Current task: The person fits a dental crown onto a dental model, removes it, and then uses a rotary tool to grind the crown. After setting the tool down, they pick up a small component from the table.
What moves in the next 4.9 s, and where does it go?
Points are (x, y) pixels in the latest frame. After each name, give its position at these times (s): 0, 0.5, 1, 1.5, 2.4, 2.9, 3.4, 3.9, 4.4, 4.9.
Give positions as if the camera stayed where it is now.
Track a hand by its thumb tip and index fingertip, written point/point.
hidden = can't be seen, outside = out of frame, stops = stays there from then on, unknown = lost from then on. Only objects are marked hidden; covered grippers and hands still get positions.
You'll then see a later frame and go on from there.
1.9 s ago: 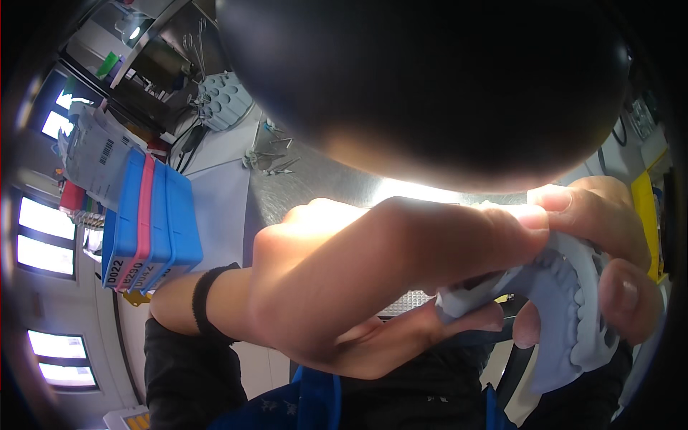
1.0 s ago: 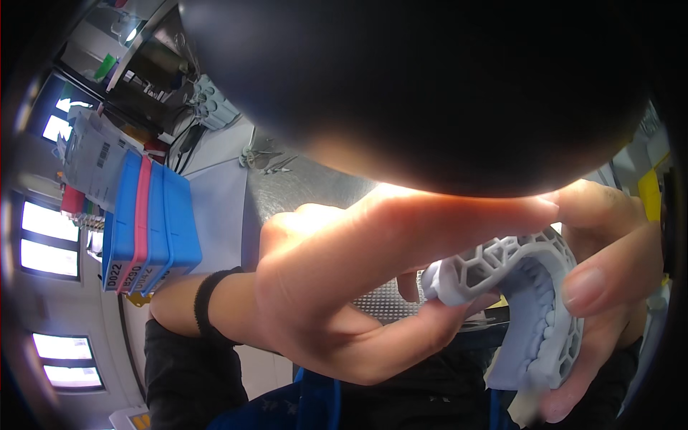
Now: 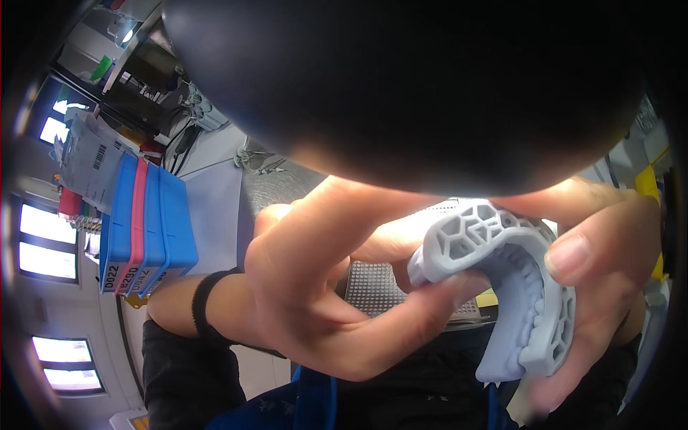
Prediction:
light gray honeycomb-base dental model: (516, 236) (514, 232) (517, 231) (518, 224) (534, 252) (505, 217) (518, 208) (500, 232) (483, 225) (485, 228)
blue-gray lower dental model: (513, 301) (510, 298) (512, 298) (516, 286) (513, 287) (515, 266) (493, 249) (483, 264) (463, 251) (468, 254)
small tooth-colored dental crown: hidden hidden hidden hidden hidden hidden (513, 222) (522, 254) (501, 249) (498, 252)
left hand: (453, 309)/(443, 156) (446, 290)/(442, 140) (440, 286)/(446, 126) (432, 287)/(443, 127) (435, 286)/(461, 185) (444, 284)/(463, 161) (462, 270)/(461, 201) (472, 304)/(499, 204) (457, 270)/(471, 192) (457, 279)/(462, 186)
right hand: (548, 321)/(517, 428) (554, 252)/(487, 325) (545, 332)/(603, 402) (507, 268)/(593, 210) (478, 351)/(552, 274) (485, 289)/(550, 229) (499, 208)/(515, 165) (471, 282)/(459, 212) (539, 252)/(506, 212) (518, 239)/(490, 200)

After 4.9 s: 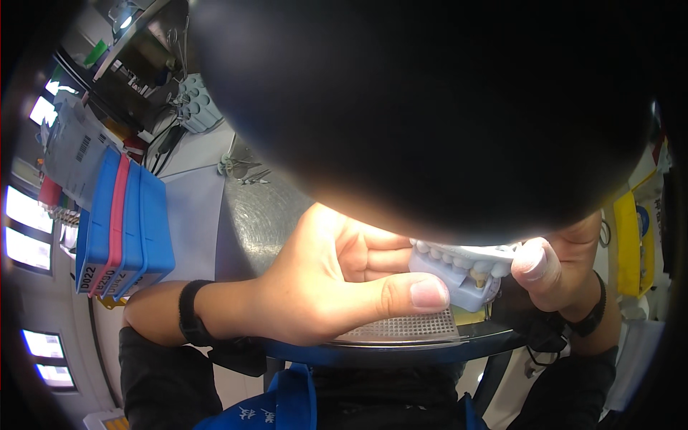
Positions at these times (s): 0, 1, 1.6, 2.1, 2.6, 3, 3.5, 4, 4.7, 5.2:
light gray honeycomb-base dental model: (468, 254) hidden (391, 170) (322, 171) (115, 223) (98, 232) (98, 232) (98, 232) hidden hidden
blue-gray lower dental model: (454, 279) hidden (423, 223) (334, 197) (334, 197) (334, 197) hidden hidden hidden hidden
rotary handpiece: hidden hidden hidden hidden hidden hidden (452, 179) (452, 198) hidden hidden
left hand: (440, 301)/(447, 211) (399, 262)/(411, 246) (389, 169)/(383, 151) (307, 180)/(312, 152) (102, 210)/(100, 204) (336, 233)/(298, 156) (409, 199)/(421, 187) (414, 214)/(422, 200) (259, 123)/(258, 114) (232, 149)/(228, 147)
right hand: (500, 266)/(475, 228) (557, 127)/(521, 138) (476, 158)/(466, 121) (482, 111)/(461, 85) (487, 84)/(483, 50) (496, 124)/(488, 95) (467, 205)/(480, 174) (456, 206)/(449, 177) unknown

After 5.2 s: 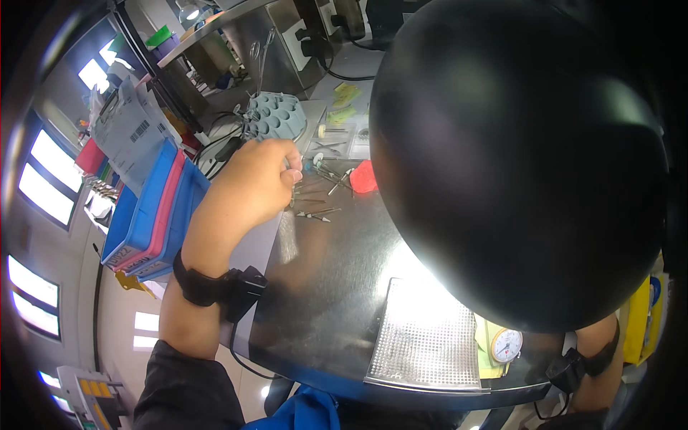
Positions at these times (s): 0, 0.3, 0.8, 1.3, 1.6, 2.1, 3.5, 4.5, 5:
left hand: (296, 177)/(292, 173) (287, 164)/(290, 156) (354, 184)/(364, 166) (371, 199)/(364, 196) (396, 242)/(380, 242) (400, 253)/(395, 251) (425, 262)/(441, 242) (426, 271)/(445, 261) (417, 275)/(434, 269)

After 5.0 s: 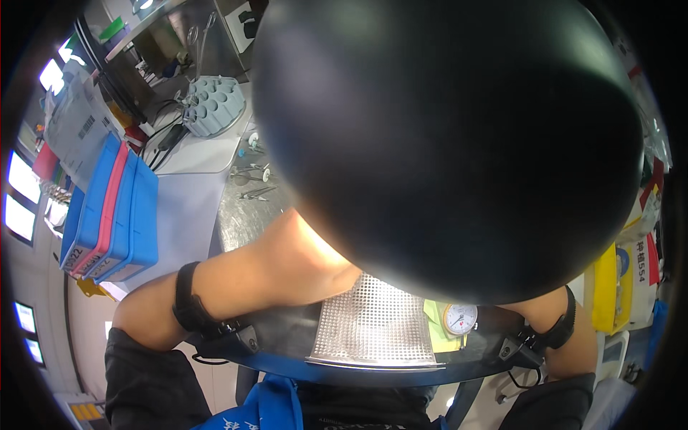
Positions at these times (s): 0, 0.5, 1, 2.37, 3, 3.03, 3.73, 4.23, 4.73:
rotary handpiece: hidden (454, 317) (451, 333) (469, 294) (465, 296) (464, 297) (470, 295) (468, 291) (470, 289)
gray grinding disc bit: hidden (404, 353) (398, 374) (431, 319) (430, 320) (429, 321) (436, 317) (435, 314) (434, 310)
left hand: (357, 250)/(374, 242) (383, 256)/(394, 241) (401, 300)/(427, 281) (396, 332)/(421, 307) (397, 332)/(418, 314) (397, 333)/(417, 315) (397, 328)/(419, 313) stops
right hand: (458, 252)/(454, 227) (450, 282)/(459, 257) (440, 307)/(453, 288) (426, 314)/(432, 256) (422, 320)/(425, 268) (421, 321)/(425, 269) (423, 321)/(433, 263) (422, 319)/(429, 263) (422, 314)/(428, 256)

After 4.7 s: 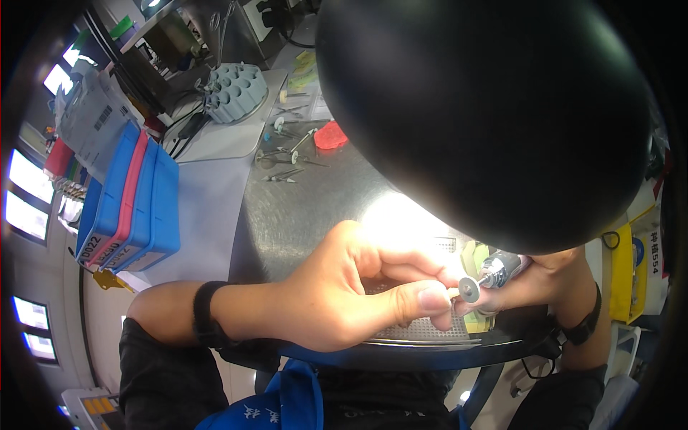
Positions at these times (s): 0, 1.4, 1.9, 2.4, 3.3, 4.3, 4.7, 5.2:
small tooth-colored dental crown: (453, 292) (461, 305) (459, 308) (453, 310) (450, 313) stops
rotary handpiece: (503, 268) (507, 276) (509, 277) (505, 282) (498, 292) (495, 295) (499, 289) (492, 296)
gray grinding disc bit: (469, 289) (479, 301) (481, 304) (469, 313) (458, 325) (455, 328) (459, 320) (449, 328)
left hand: (437, 302)/(458, 291) (438, 311)/(458, 284) (439, 314)/(462, 294) (438, 314)/(458, 296) (439, 318)/(456, 304) (424, 321)/(446, 305) (419, 314)/(436, 303) (430, 312)/(445, 298)
right hand: (457, 295)/(464, 234) (460, 304)/(467, 251) (456, 307)/(471, 245) (458, 308)/(476, 242) (456, 304)/(469, 241) (446, 296)/(459, 235) (453, 291)/(468, 238) (457, 304)/(469, 247)

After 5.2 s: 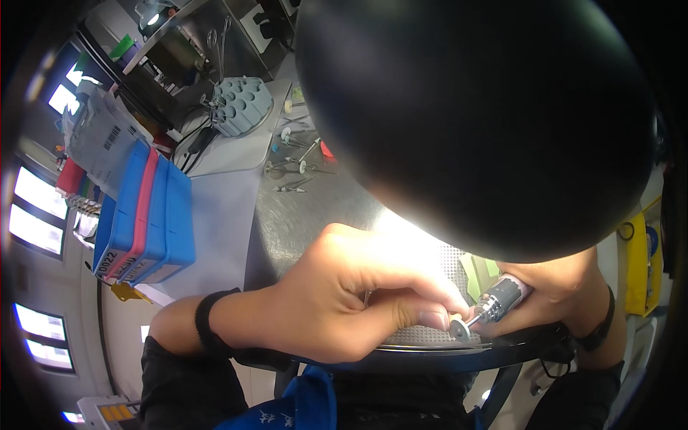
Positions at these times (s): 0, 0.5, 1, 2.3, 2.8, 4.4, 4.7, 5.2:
rotary handpiece: (502, 298) (503, 296) (507, 292) (507, 286) (518, 286) (520, 291) (511, 292) (503, 296)
gray grinding disc bit: (459, 331) (460, 329) (467, 327) (466, 319) (488, 318) (490, 325) (471, 326) (462, 327)
left hand: (438, 317)/(453, 301) (437, 317)/(452, 305) (441, 315)/(458, 302) (427, 315)/(446, 302) (417, 306)/(453, 294) (443, 335)/(469, 306) (439, 327)/(460, 312) (440, 326)/(457, 309)
right hand: (468, 306)/(477, 248) (464, 298)/(474, 238) (452, 303)/(464, 248) (468, 293)/(478, 245) (467, 302)/(481, 256) (465, 311)/(490, 273) (452, 300)/(478, 251) (462, 310)/(484, 251)

